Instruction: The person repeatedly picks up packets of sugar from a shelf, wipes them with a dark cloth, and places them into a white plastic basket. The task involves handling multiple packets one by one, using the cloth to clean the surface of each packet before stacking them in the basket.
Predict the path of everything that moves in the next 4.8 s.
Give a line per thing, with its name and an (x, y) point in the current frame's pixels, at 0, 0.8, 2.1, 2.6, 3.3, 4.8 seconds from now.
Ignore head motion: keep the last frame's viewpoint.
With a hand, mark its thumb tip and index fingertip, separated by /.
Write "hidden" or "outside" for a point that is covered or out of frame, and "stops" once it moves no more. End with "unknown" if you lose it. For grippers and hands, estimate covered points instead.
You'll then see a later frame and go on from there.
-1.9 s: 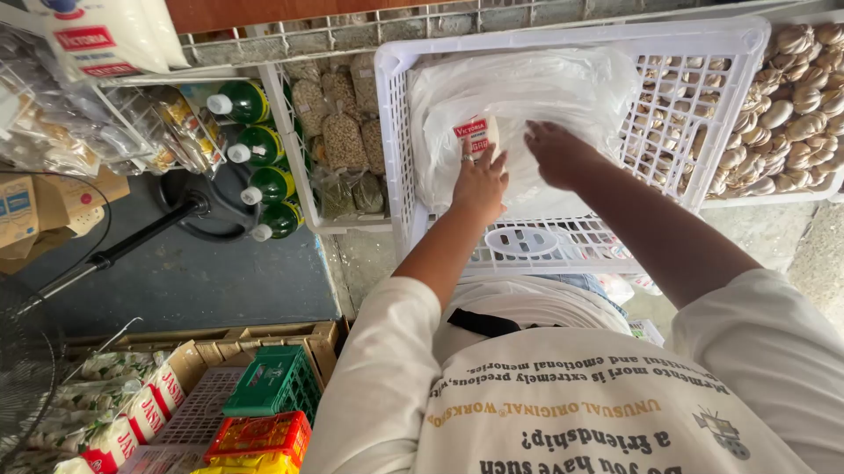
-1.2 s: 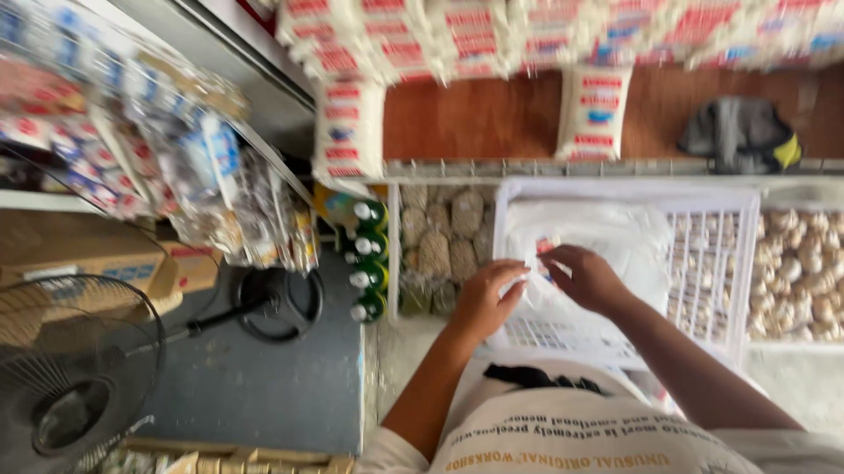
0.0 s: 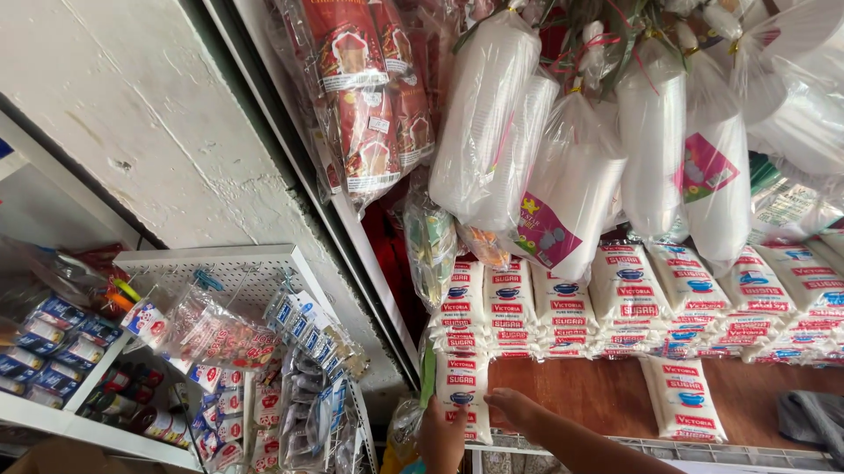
Victoria sugar packet: (462, 395) (563, 460) outside outside outside outside
dark gray cloth: (814, 420) (814, 420) (820, 411) outside outside outside
left hand: (465, 406)/(436, 394) outside/(534, 467) outside outside outside outside
right hand: (485, 395)/(480, 405) (581, 450)/(578, 450) (804, 434)/(808, 397) outside outside outside

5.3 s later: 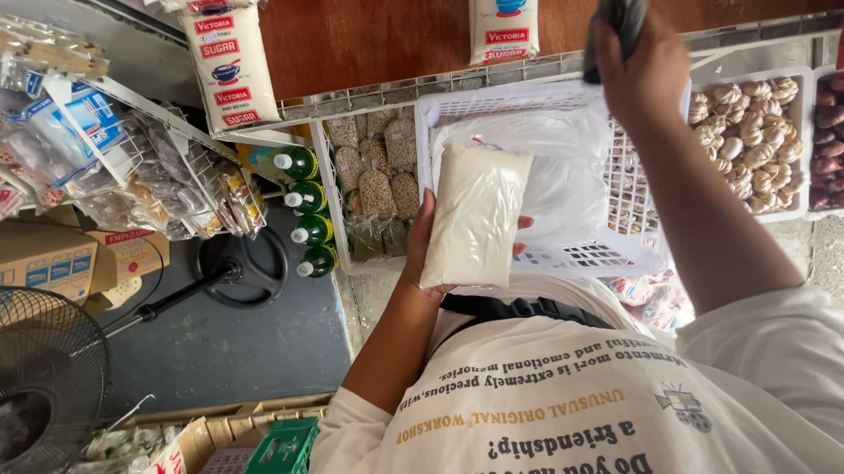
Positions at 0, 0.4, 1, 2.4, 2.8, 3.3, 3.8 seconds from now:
Victoria sugar packet: (476, 217) (484, 195) (538, 196) (519, 170) (535, 153) stops
dark gray cloth: (615, 29) (623, 19) (637, 3) stops
white plastic bag: (543, 182) (543, 182) (543, 182) (514, 171) (517, 171) (522, 180) (549, 157)
left hand: (422, 189)/(500, 179) (438, 193)/(489, 187) (523, 200)/(499, 184) (492, 254)/(484, 240) (487, 246)/(480, 246) (504, 227)/(494, 179) (374, 183)/(366, 160)

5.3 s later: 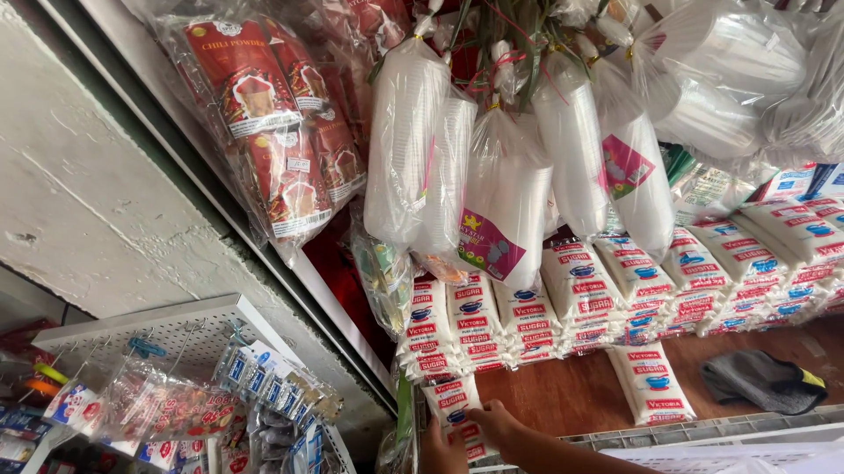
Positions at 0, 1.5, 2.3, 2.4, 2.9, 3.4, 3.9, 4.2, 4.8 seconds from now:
Victoria sugar packet: (456, 415) outside outside outside outside outside outside outside outside
dark gray cloth: (762, 382) (762, 364) outside outside outside outside outside outside outside
left hand: (459, 426)/(434, 411) outside outside outside outside outside outside/(626, 462) outside/(667, 461) outside
right hand: (465, 412)/(464, 422) (734, 390)/(744, 346) outside outside outside/(716, 447) outside outside outside outside

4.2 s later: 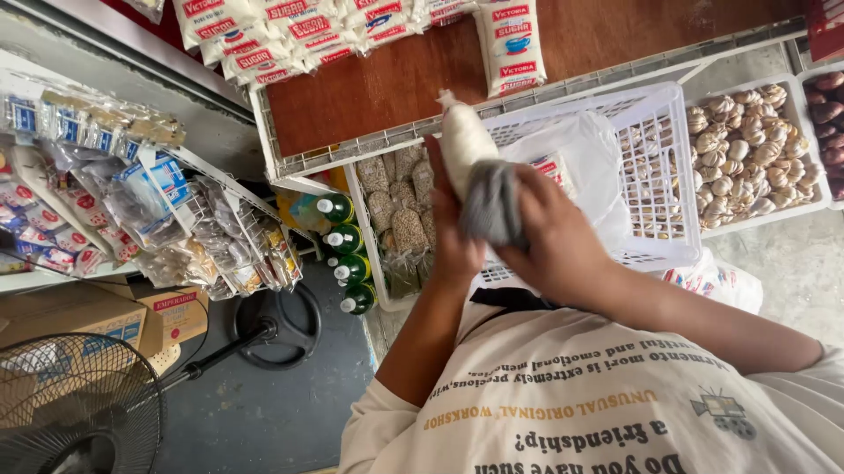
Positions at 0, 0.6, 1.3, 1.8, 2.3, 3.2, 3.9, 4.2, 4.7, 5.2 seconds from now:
Victoria sugar packet: (471, 158) (495, 215) (497, 213) (504, 214) (577, 142) (551, 200) (511, 200) (507, 194) stops
dark gray cloth: (493, 204) (499, 160) (567, 54) outside stops
left hand: (440, 187)/(451, 136) (477, 188)/(500, 158) (443, 192)/(533, 188) (466, 175)/(517, 145) (550, 156)/(543, 117) (512, 197)/(513, 209) (478, 175)/(476, 190) (489, 176)/(473, 189) (492, 173)/(478, 185) (486, 186)/(477, 183)
right hand: (486, 233)/(500, 175) (486, 209)/(463, 145) (605, 11)/(610, 17) (584, 83)/(590, 67) (589, 168)/(571, 125) (543, 200)/(548, 195) (510, 204)/(506, 199) (511, 196)/(526, 176) (524, 186)/(524, 179) (567, 143)/(558, 143)

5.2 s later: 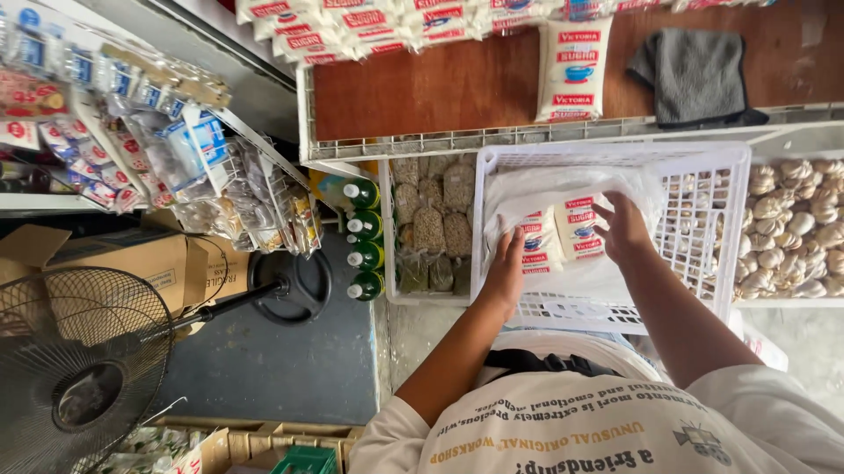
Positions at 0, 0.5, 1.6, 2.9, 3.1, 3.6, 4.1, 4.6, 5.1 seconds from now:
Victoria sugar packet: hidden hidden outside (290, 108) (363, 166) (522, 251) (576, 246) (573, 232) (574, 230)
dark gray cloth: (695, 76) (695, 76) (695, 76) (695, 76) (695, 76) (695, 76) (695, 76) (700, 76) (643, 190)
left hand: (517, 232)/(509, 221) (517, 224)/(530, 226) outside (294, 145)/(303, 129) (355, 197)/(362, 181) (483, 233)/(511, 236) (556, 245)/(557, 229) (556, 247)/(549, 221) (526, 223)/(557, 219)
right hand: (614, 193)/(604, 188) (614, 175)/(607, 170) (277, 11)/outside (356, 143)/(328, 90) (421, 203)/(395, 151) (553, 289)/(544, 244) (660, 204)/(663, 173) (684, 85)/(698, 53) (658, 205)/(658, 170)

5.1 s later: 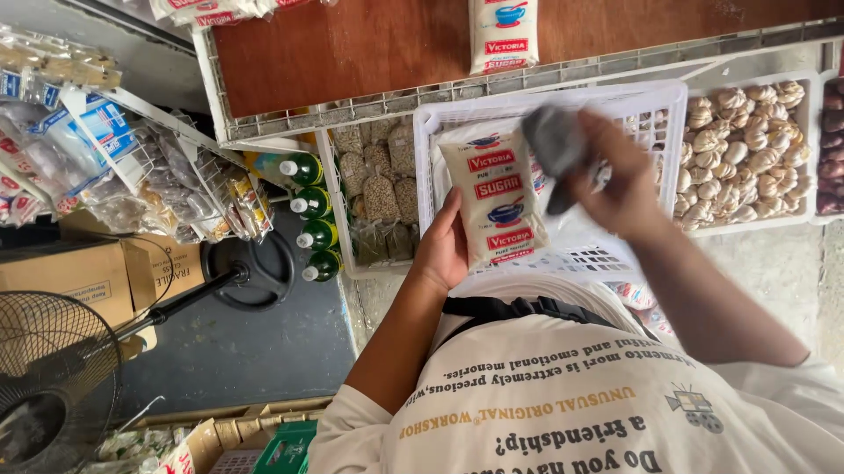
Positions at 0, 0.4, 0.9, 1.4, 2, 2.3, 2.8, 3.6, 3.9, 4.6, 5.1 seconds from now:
Victoria sugar packet: (497, 198) (493, 218) (473, 246) (486, 227) (448, 220) (471, 264) (482, 244) (572, 190) (670, 171) (500, 209) (517, 192)
dark gray cloth: (559, 150) (488, 214) (569, 190) (545, 225) (430, 257) (445, 193) (622, 9) (671, 61) stops
white plastic bag: (541, 191) (541, 191) (541, 191) (541, 191) (541, 191) (541, 191) (541, 191) (541, 191) (541, 191) (524, 189) (510, 185)
left hand: (454, 193)/(487, 183) (462, 213)/(488, 204) (433, 230)/(473, 201) (465, 225)/(442, 177) (413, 186)/(482, 173) (427, 189)/(514, 173) (421, 192)/(503, 174) (538, 194)/(534, 150) (552, 166)/(563, 152) (473, 241)/(466, 229) (479, 263)/(467, 246)
right hand: (577, 164)/(574, 127) (481, 256)/(466, 200) (593, 174)/(552, 160) (518, 220)/(514, 196) (435, 313)/(407, 260) (475, 222)/(455, 167) (639, 28)/outside (575, 206)/(585, 153) (666, 180)/(694, 146) (510, 221)/(514, 189) (522, 195)/(526, 185)

